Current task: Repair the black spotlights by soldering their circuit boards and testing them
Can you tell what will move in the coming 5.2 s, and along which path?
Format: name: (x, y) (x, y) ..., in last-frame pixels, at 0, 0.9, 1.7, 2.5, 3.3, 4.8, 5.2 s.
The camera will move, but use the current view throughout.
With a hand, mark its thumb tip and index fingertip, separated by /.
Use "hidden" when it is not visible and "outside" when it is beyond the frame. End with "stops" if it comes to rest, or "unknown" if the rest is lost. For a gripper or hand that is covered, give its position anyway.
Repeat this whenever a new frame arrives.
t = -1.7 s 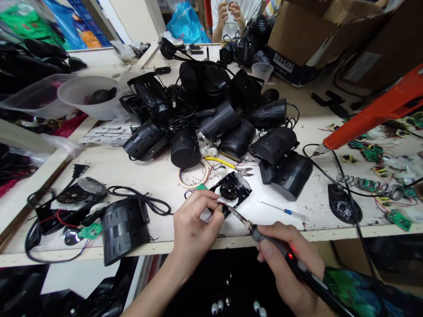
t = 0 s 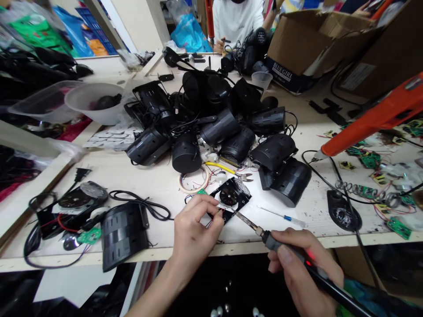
soldering iron: (303, 259) (294, 250) (238, 235) (283, 245) (311, 247) (306, 242) (298, 237)
left hand: (217, 210)/(220, 220) (217, 209)/(222, 219) (210, 226)/(220, 230) (218, 209)/(218, 220) (224, 204)/(227, 214) (227, 213)/(230, 226) (226, 215)/(230, 226)
right hand: (279, 245)/(274, 236) (272, 239)/(265, 235) (229, 225)/(215, 218) (263, 231)/(258, 225) (289, 239)/(280, 230) (282, 238)/(270, 232) (274, 231)/(263, 229)

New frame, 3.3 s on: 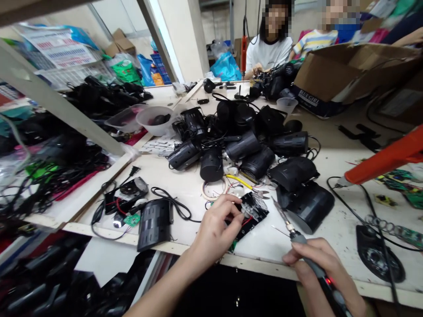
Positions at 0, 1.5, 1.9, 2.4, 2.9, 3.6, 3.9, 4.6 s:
soldering iron: (321, 271) (319, 268) (311, 262) (314, 263) outside outside (422, 247) hidden
open spotlight part with wired circuit boards: (250, 213) (250, 210) (251, 210) (250, 210) (253, 209) (252, 211) (245, 219) (237, 216)
left hand: (239, 214)/(241, 224) (241, 224)/(243, 236) (240, 225)/(243, 236) (240, 225)/(242, 235) (242, 223)/(243, 236) (242, 225)/(243, 234) (209, 247)/(207, 252) (175, 309)/(175, 301)
right hand: (299, 260)/(291, 249) (294, 259)/(282, 252) (286, 250)/(275, 247) (291, 253)/(280, 248) (411, 285)/(387, 266) outside (368, 278)/(377, 274) (239, 237)/(244, 230)

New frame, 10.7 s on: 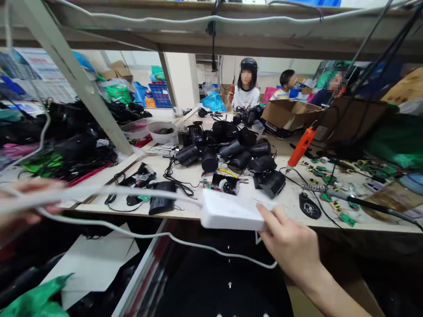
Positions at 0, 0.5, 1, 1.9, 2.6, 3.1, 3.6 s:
white power strip with cord: (238, 212) (229, 214) (234, 209) (241, 198) (239, 202) (238, 201) (242, 195)
right hand: (267, 219)/(258, 205) (242, 219)/(231, 208) (245, 250)/(249, 250) (269, 240)/(270, 247) (280, 255)/(282, 264) unknown

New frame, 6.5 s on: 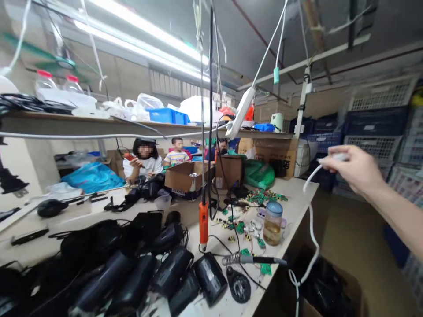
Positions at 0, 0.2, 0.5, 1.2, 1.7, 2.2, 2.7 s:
white power strip with cord: (311, 220) (299, 172) (320, 138) (266, 146) (265, 150) (261, 151) (258, 153)
white power strip with several plugs: (241, 112) (241, 112) (240, 113) (229, 102) (229, 103) stops
right hand: (324, 154)/(342, 150) (339, 69)/(353, 71) (290, 52)/(289, 36) (242, 78)/(251, 84) (238, 79)/(246, 83) unknown

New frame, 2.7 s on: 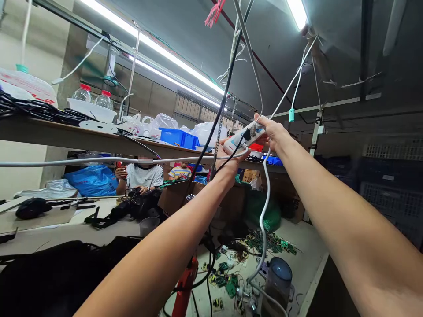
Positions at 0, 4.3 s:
white power strip with several plugs: (243, 138) (260, 135)
left hand: (252, 150)/(233, 141) (256, 154)/(244, 141)
right hand: (253, 115)/(257, 125) (276, 105)/(273, 119)

